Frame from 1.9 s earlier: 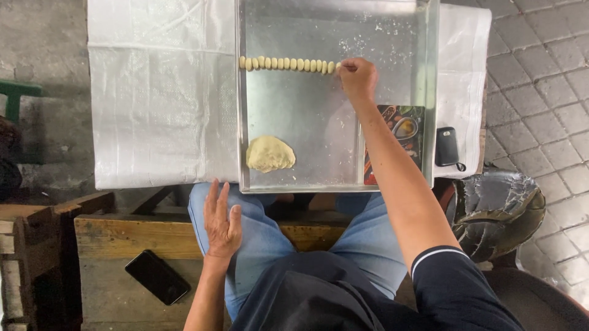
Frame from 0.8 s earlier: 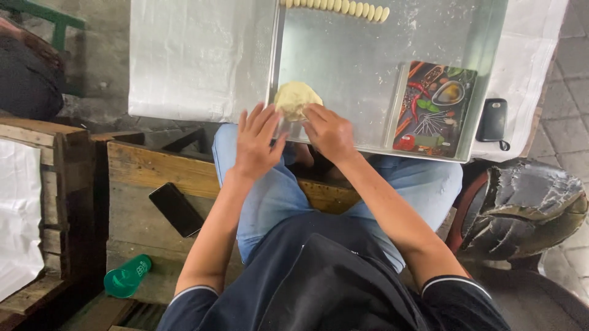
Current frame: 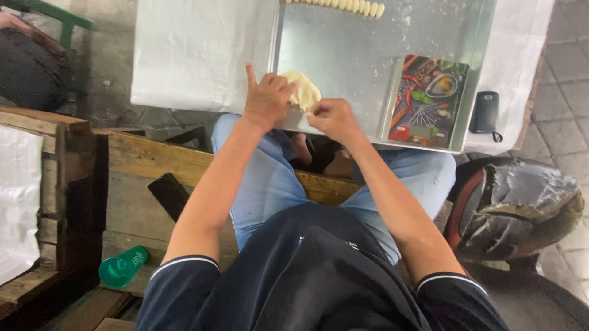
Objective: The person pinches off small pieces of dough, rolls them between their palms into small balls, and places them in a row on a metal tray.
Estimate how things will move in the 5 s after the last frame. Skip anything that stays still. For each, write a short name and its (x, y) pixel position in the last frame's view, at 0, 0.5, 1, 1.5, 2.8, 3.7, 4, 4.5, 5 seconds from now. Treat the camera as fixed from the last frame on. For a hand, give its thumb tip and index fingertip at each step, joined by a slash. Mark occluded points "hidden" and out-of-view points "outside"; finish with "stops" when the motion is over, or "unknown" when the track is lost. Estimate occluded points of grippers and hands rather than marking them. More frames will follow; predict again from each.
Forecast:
small pinch of dough: (310, 113) (409, 105) (405, 108) (405, 108) (412, 102) (412, 111) (409, 108) (384, 122) (360, 151)
left hand: (287, 98)/(293, 87) (285, 101)/(293, 86) (289, 102)/(295, 86) (288, 102)/(292, 90) (289, 113)/(290, 86) (287, 134)/(281, 117) (290, 136)/(284, 118) (336, 151)/(333, 135) (358, 158)/(361, 149)
right hand: (307, 115)/(310, 113) (412, 107)/(409, 101) (360, 105)/(359, 107) (293, 104)/(297, 108) (417, 109)/(416, 104) (419, 108)/(423, 106) (407, 110)/(410, 110) (390, 118)/(389, 118) (365, 144)/(362, 146)

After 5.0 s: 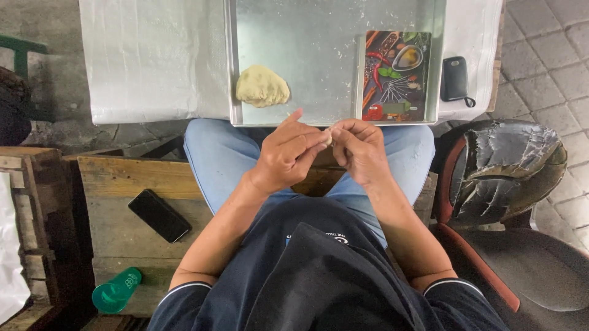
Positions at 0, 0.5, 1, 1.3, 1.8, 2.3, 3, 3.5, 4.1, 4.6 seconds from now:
small pinch of dough: (329, 138) (323, 145) (317, 141) (309, 141) (316, 139) (317, 140) (316, 136) (320, 140) (317, 155) (320, 145)
left hand: (327, 145)/(328, 136) (320, 143)/(322, 141) (312, 140)/(314, 140) (303, 135)/(304, 132) (311, 141)/(312, 132) (311, 139)/(311, 131) (313, 141)/(311, 138) (314, 139)/(315, 139) (316, 157)/(319, 142) (315, 152)/(319, 138)
right hand: (334, 129)/(332, 132) (325, 149)/(328, 136) (323, 140)/(321, 139) (315, 141)/(312, 139) (321, 142)/(324, 137) (320, 144)/(310, 141) (321, 138)/(316, 141) (323, 143)/(323, 134) (328, 149)/(324, 157) (316, 149)/(320, 147)

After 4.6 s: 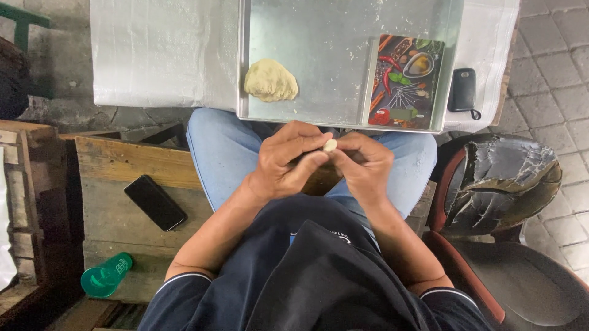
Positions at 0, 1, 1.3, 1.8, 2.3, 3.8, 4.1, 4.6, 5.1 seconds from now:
right hand: (324, 149)/(328, 147) (332, 153)/(330, 150) (335, 153)/(332, 147) (331, 153)/(330, 150) (330, 145)/(334, 144) (336, 150)/(339, 144) (337, 148)/(334, 143) (332, 147)/(337, 133) (338, 150)/(336, 151)

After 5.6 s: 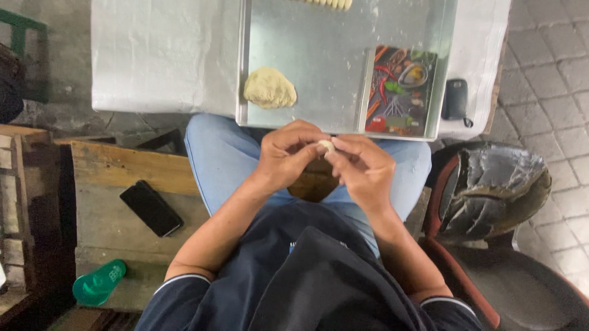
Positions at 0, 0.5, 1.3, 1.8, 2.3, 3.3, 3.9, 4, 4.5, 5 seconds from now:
small pinch of dough: (326, 146) (336, 147) (343, 154) (336, 151) (337, 150) (335, 152) (336, 155) (337, 151) stops
left hand: (325, 148)/(325, 141) (332, 150)/(334, 149) (336, 150)/(341, 145) (334, 152)/(341, 140) (334, 151)/(340, 143) (331, 150)/(341, 143) (329, 147)/(338, 147) (329, 148)/(339, 144) (337, 151)/(341, 141) (339, 155)/(341, 148)
right hand: (328, 155)/(334, 142) (338, 147)/(340, 150) (343, 158)/(343, 152) (339, 155)/(340, 146) (341, 156)/(343, 151) (340, 156)/(342, 152) (337, 156)/(337, 150) (338, 154)/(338, 150) (340, 150)/(338, 151) (336, 158)/(343, 144)

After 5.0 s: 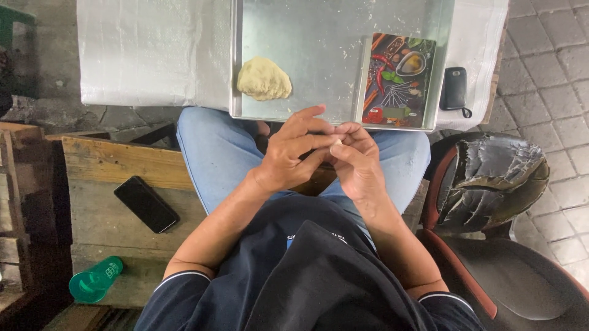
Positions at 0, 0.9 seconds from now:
left hand: (335, 146)/(337, 138) (306, 140)/(337, 77)
right hand: (333, 148)/(340, 133) (315, 241)/(328, 153)

